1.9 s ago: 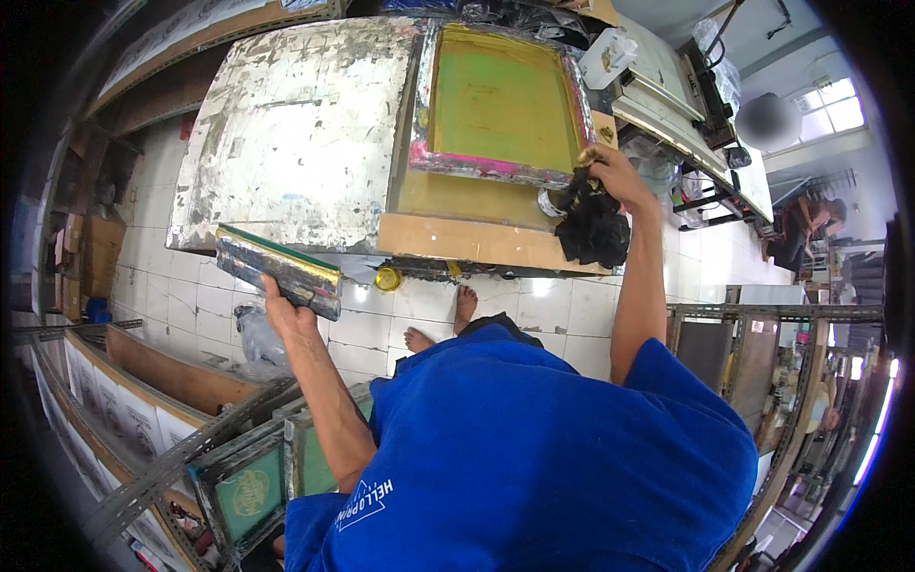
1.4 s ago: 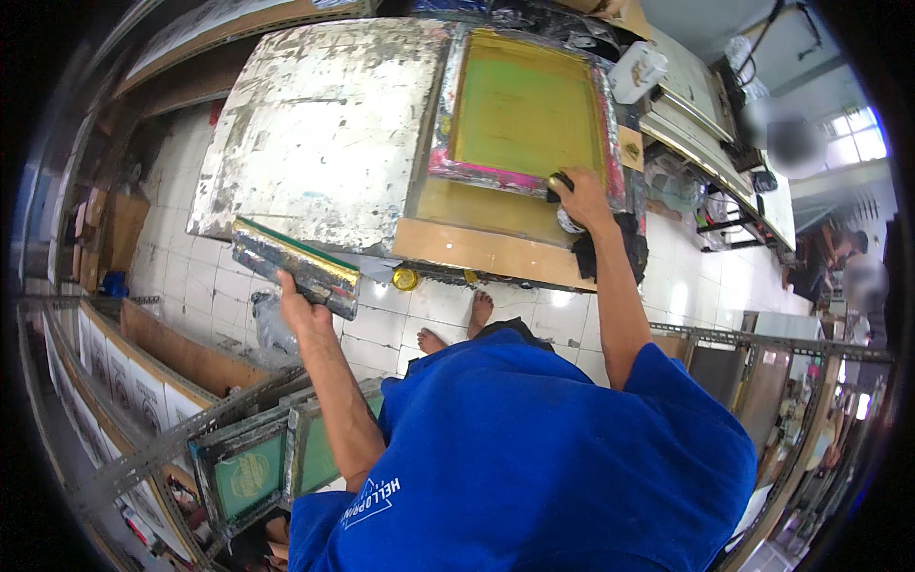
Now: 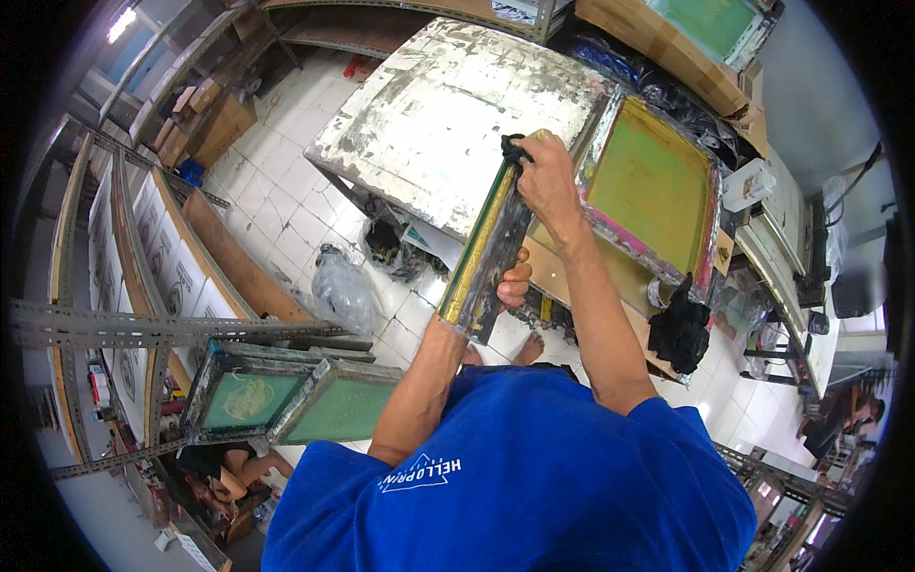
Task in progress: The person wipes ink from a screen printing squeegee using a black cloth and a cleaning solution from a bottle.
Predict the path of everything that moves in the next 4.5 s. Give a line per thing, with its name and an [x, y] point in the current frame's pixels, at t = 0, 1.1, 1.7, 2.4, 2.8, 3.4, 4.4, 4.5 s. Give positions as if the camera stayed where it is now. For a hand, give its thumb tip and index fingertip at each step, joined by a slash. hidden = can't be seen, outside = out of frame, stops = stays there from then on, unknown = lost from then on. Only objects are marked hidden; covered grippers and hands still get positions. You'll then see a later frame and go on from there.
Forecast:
ink-stained squeegee with green blade: [486, 250] [442, 210] [457, 236] [484, 236] [484, 233] [451, 205] [475, 207] [472, 204]
small black cloth: [513, 149] [446, 269] [496, 122] [508, 123] [491, 158] [455, 263] [494, 88] [496, 88]
left hand: [484, 239]/[524, 254] [440, 220]/[467, 219] [455, 230]/[498, 246] [483, 233]/[501, 251] [472, 218]/[492, 250] [435, 208]/[470, 216] [461, 216]/[465, 227] [459, 216]/[460, 224]
right hand: [525, 163]/[515, 145] [468, 269]/[444, 259] [514, 134]/[501, 113] [524, 129]/[507, 112] [510, 162]/[486, 152] [475, 261]/[451, 257] [488, 95]/[491, 94] [486, 96]/[490, 101]

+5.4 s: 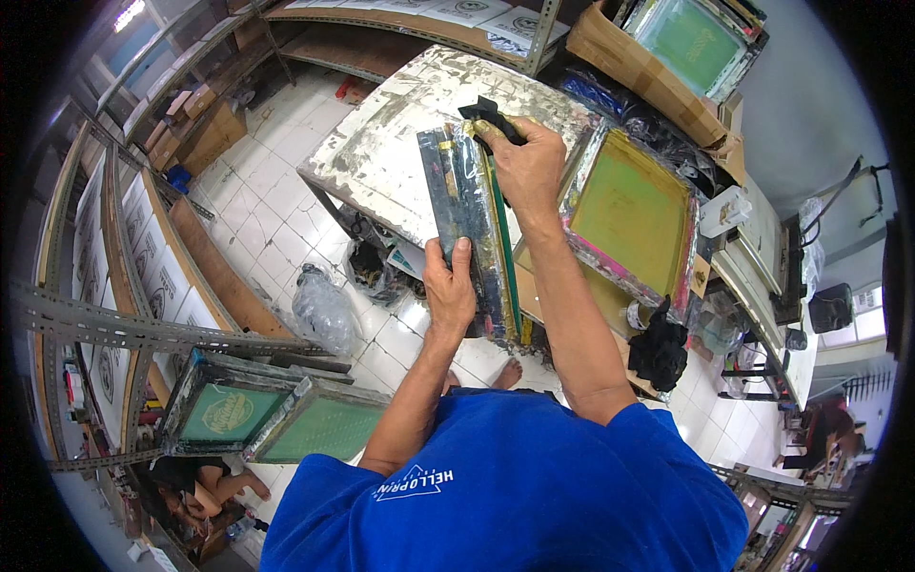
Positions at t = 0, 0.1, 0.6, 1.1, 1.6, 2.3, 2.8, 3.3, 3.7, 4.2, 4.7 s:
small black cloth: [490, 120] [489, 121] [480, 178] [512, 140] [550, 152] [531, 152] [532, 157] [502, 170] [508, 148] [511, 130] [482, 175]
left hand: [463, 239]/[457, 249] [460, 238]/[455, 247] [444, 239]/[447, 245] [469, 241]/[461, 249] [468, 246]/[457, 249] [476, 249]/[463, 255] [478, 248]/[463, 251] [462, 239]/[454, 247] [462, 235]/[450, 241] [470, 240]/[462, 248] [453, 234]/[449, 242]
right hand: [485, 128]/[493, 125] [483, 133]/[491, 132] [475, 191]/[482, 194] [504, 147]/[513, 155] [555, 138]/[553, 143] [522, 148]/[525, 142] [520, 152]/[516, 158] [494, 166]/[492, 173] [491, 157]/[495, 154] [498, 130]/[497, 135] [475, 178]/[475, 184]

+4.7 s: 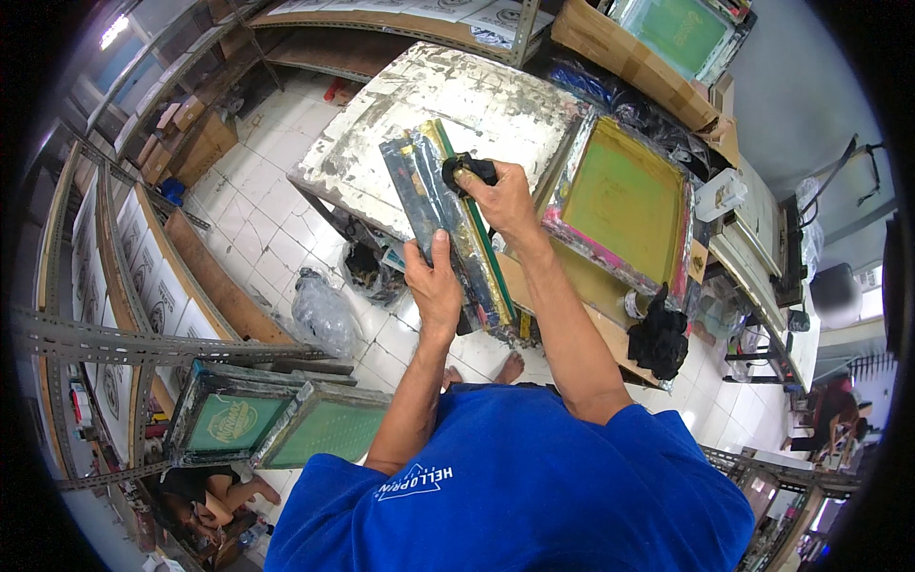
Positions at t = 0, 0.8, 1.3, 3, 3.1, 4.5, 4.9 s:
ink-stained squeegee with green blade: [446, 225] [418, 235] [393, 233] [463, 228] [460, 228] [392, 231] [396, 237]
small black cloth: [466, 172] [462, 244] [467, 268] [484, 133] [481, 136] [471, 250] [474, 252]
left hand: [439, 233]/[437, 241] [401, 235]/[411, 245] [377, 235]/[390, 244] [457, 237]/[446, 243] [456, 236]/[445, 244] [365, 229]/[385, 225] [371, 236]/[391, 227]
right hand: [458, 175]/[459, 181] [458, 251]/[460, 247] [465, 273]/[474, 271] [493, 162]/[484, 137] [491, 168]/[481, 143] [455, 267]/[456, 250] [462, 269]/[461, 255]

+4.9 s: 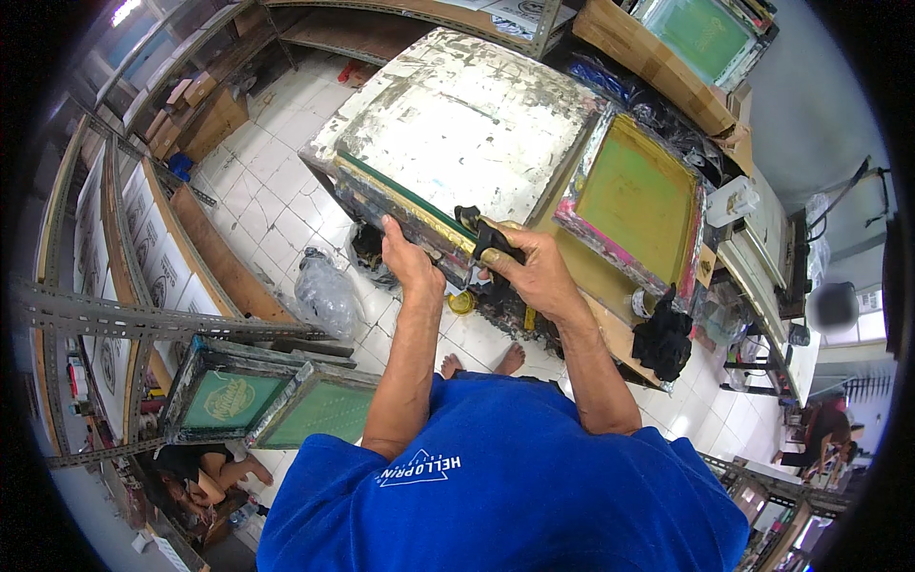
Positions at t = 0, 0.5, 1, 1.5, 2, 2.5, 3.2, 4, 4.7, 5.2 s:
ink-stained squeegee with green blade: [409, 219] [422, 219] [464, 221] [492, 239] [493, 242] [484, 237] [431, 219] [436, 240] stops
small black cloth: [490, 237] [493, 251] [532, 146] [545, 125] [545, 140] [512, 197] [479, 281] [465, 184] [498, 156] [470, 179]
left hand: [384, 217]/[405, 208] [404, 215]/[426, 207] [449, 224]/[470, 233] [477, 235]/[490, 242] [479, 234]/[492, 244] [469, 232]/[483, 244] [416, 215]/[434, 218] [427, 244]/[415, 249] stops
right hand: [478, 254]/[476, 240] [480, 262]/[480, 255] [527, 154]/[528, 131] [536, 128]/[538, 116] [542, 142]/[535, 126] [514, 202]/[501, 190] [480, 290]/[466, 279] [465, 194]/[468, 167] [491, 146]/[497, 145] [459, 151]/[459, 156]

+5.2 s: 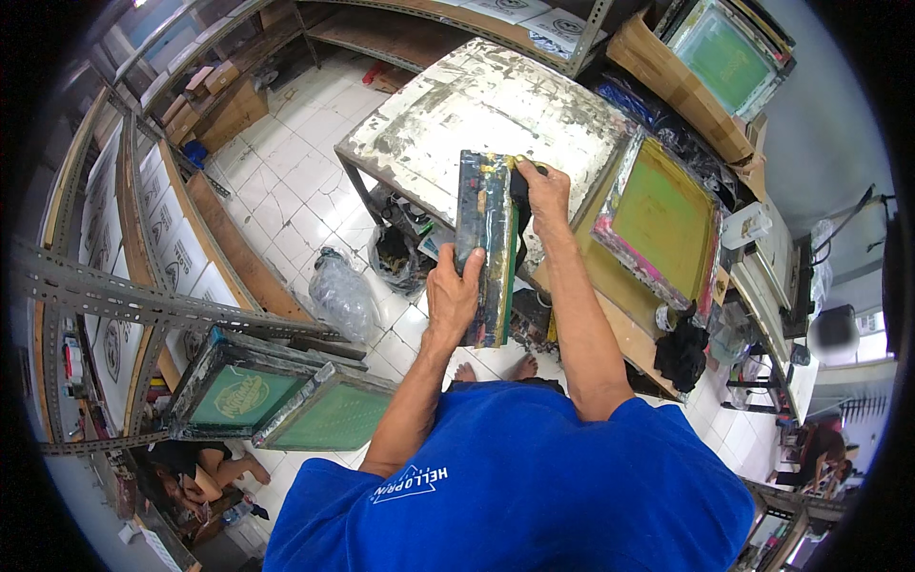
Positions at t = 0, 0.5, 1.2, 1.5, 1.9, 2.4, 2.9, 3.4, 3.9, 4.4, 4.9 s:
ink-stained squeegee with green blade: [486, 246] [455, 245] [427, 246] [424, 246] [403, 249] [391, 253] [377, 254] [381, 253] [404, 244] [386, 241] [368, 257]
small black cloth: [523, 189] [483, 209] [461, 241] [462, 246] [455, 260] [453, 272] [460, 298] [451, 267] [476, 230] [444, 262] [475, 297]
left hand: [478, 251]/[462, 254] [446, 247]/[438, 251] [414, 246]/[420, 255] [407, 244]/[415, 254] [388, 246]/[396, 257] [376, 251]/[386, 261] [357, 250]/[368, 259] [364, 249]/[380, 245] [387, 243]/[397, 246] [382, 244]/[387, 253] [353, 256]/[363, 265]
right hand: [516, 161]/[513, 166] [470, 195]/[470, 204] [449, 241]/[453, 246] [449, 248]/[454, 253] [445, 265]/[455, 271] [446, 278]/[460, 283] [457, 303]/[468, 303] [435, 274]/[437, 269] [465, 237]/[466, 222] [454, 271]/[440, 258] [482, 298]/[473, 291]

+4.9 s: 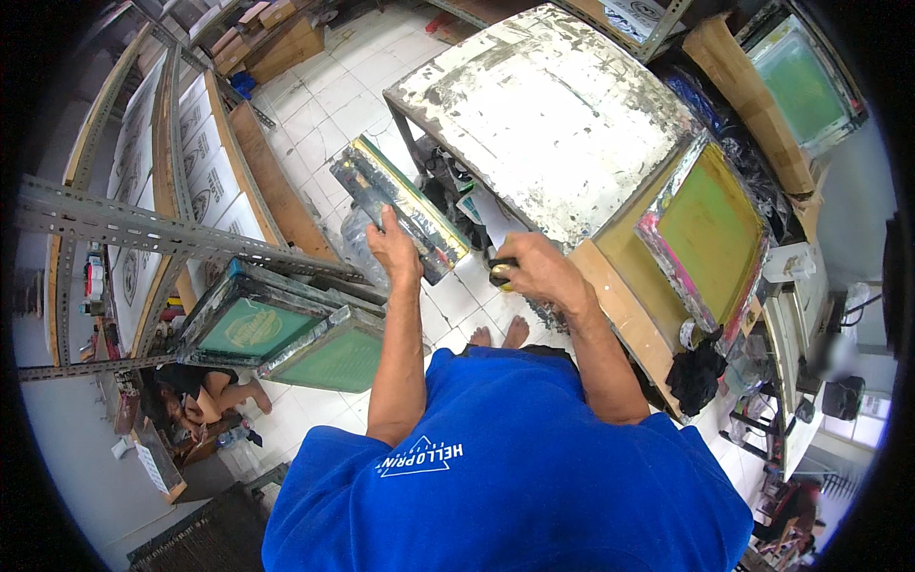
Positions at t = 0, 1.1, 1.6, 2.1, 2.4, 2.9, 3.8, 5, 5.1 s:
ink-stained squeegee with green blade: [400, 209] [408, 278] [395, 259] [433, 234] [471, 206] [513, 191] [495, 195] [506, 200] [518, 199]
small black cloth: [502, 270] [569, 239] [723, 286] [821, 266] [808, 250] [823, 272] [781, 303] [810, 254] [810, 252]
left hand: [384, 206]/[394, 216] [408, 283]/[432, 281] [400, 262]/[415, 264] [440, 246]/[457, 246] [473, 216]/[493, 218] [510, 199]/[531, 206] [494, 203]/[515, 209] [501, 214]/[523, 217] [511, 214]/[533, 218]
right hand: [509, 273]/[501, 263] [563, 222]/[553, 221] [724, 286]/[730, 269] [819, 266]/[827, 262] [804, 254]/[813, 246] [810, 267]/[827, 267] [797, 295]/[792, 287] [809, 251]/[815, 249] [811, 254]/[815, 247]

